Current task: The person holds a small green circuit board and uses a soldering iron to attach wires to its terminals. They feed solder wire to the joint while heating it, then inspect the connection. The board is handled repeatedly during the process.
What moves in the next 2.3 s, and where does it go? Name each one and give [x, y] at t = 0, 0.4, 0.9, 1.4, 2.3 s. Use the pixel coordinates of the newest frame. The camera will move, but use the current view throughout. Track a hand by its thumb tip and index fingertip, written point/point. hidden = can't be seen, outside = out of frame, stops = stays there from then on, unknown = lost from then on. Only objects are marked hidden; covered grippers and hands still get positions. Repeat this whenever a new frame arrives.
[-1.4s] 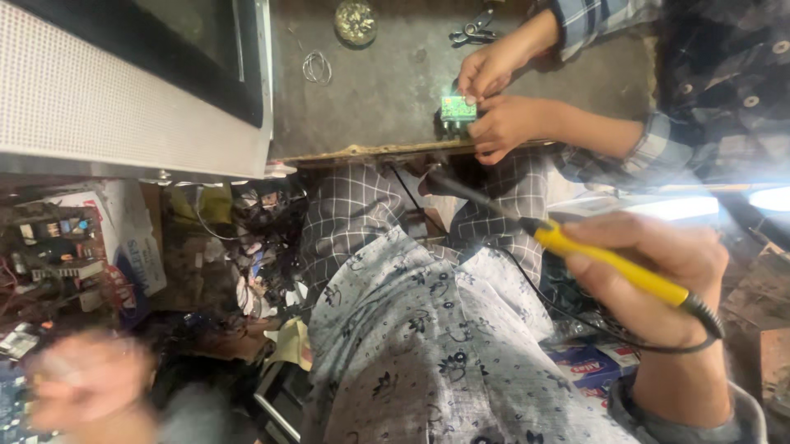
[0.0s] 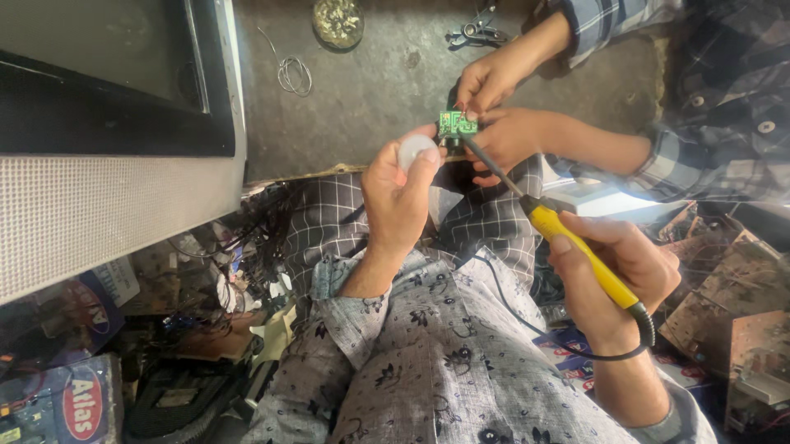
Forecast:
yellow soldering iron: [552, 226] [544, 221] [538, 217] [536, 218] [528, 223]
right hand: [564, 231]/[571, 217] [555, 227]/[559, 212] [549, 223]/[551, 205] [546, 225]/[550, 208] [538, 232]/[544, 215]

